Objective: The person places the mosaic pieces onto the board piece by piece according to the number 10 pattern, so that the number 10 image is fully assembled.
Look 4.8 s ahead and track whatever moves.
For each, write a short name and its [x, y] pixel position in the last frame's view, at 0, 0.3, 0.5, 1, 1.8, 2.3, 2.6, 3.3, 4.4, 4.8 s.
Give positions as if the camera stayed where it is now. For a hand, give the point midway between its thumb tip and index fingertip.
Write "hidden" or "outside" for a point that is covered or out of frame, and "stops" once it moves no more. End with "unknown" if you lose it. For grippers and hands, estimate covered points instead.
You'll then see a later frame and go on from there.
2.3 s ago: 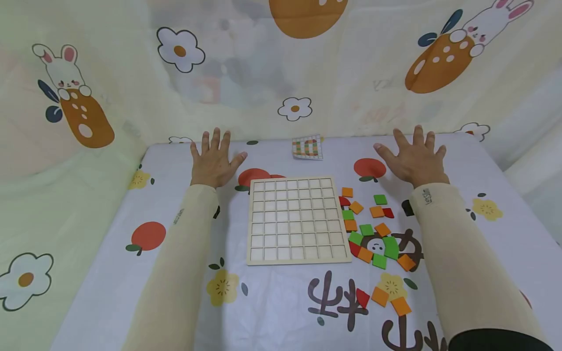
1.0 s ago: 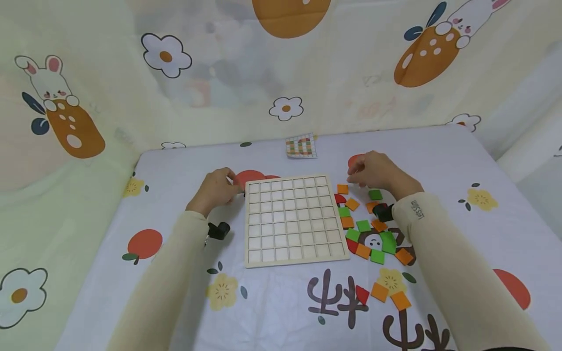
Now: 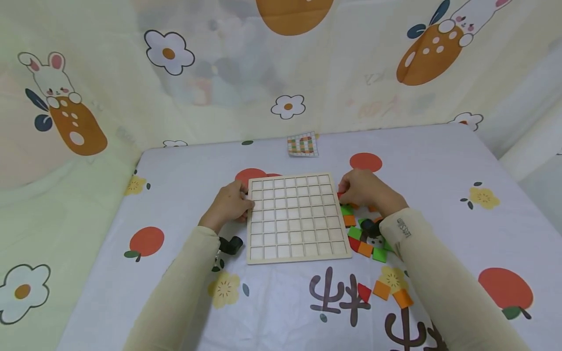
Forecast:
red quarter-circle tile: [341, 196] [341, 196] [343, 199] [342, 197] [318, 186] [317, 187] stops
right hand: [348, 197] [348, 197] [351, 197] [348, 196] [325, 182] [324, 184] [323, 184] [322, 185] [350, 187] [349, 187]

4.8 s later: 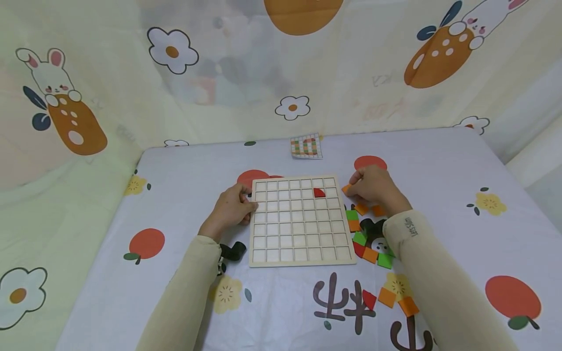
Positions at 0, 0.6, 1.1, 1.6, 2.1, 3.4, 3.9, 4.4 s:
orange square tile: [347, 189] [338, 184] [321, 186] [311, 187] [309, 191] stops
right hand: [354, 190] [345, 180] [331, 181] [321, 182] [318, 185] [318, 186] [349, 185] [393, 204]

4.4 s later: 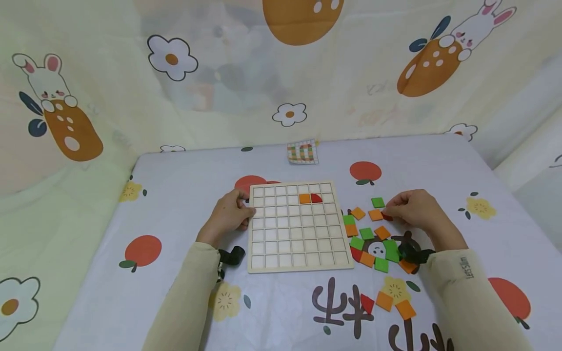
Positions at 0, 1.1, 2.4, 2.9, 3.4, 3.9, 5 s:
red quarter-circle tile: [387, 215] [375, 206] [297, 193] [295, 196] stops
right hand: [388, 208] [380, 198] [306, 187] [304, 190] [302, 191] [302, 192] [343, 185]

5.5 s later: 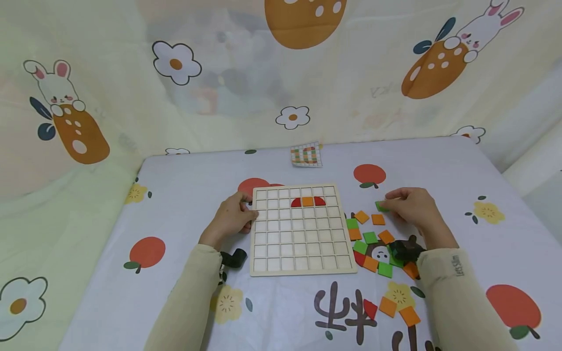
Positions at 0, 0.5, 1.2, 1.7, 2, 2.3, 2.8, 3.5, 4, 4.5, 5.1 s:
green square tile: [381, 206] [379, 206] [371, 203] [345, 204] [335, 204] [329, 207] [323, 211] stops
right hand: [387, 200] [386, 205] [379, 196] [355, 198] [345, 200] [339, 201] [333, 204] [332, 204] [332, 204] [354, 204] [359, 214]

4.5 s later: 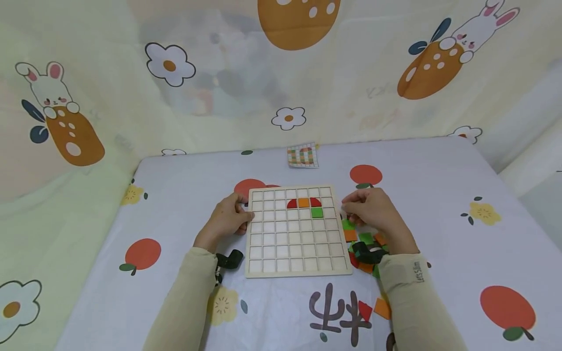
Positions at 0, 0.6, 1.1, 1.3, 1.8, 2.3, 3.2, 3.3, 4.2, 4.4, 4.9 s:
green square tile: [348, 225] [348, 225] [348, 225] [348, 225] [348, 225] [347, 224] [346, 220] [344, 217] [308, 210] [302, 210] [294, 212]
right hand: [349, 205] [355, 215] [356, 214] [354, 213] [358, 213] [357, 212] [354, 213] [353, 210] [318, 204] [313, 204] [305, 206]

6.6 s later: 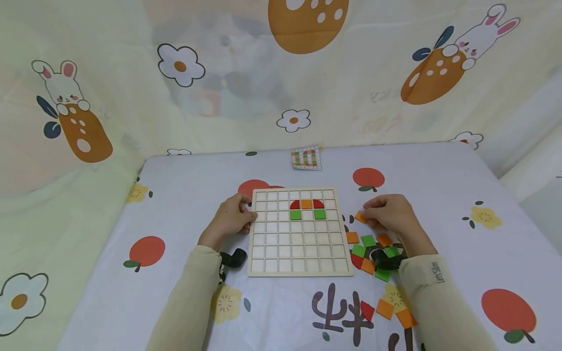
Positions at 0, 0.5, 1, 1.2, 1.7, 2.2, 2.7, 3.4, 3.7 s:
orange square tile: [361, 216] [359, 215] [353, 213] [349, 213] [338, 211] [329, 218] [322, 224] stops
right hand: [367, 209] [364, 216] [359, 209] [355, 207] [347, 206] [339, 212] [332, 216] stops

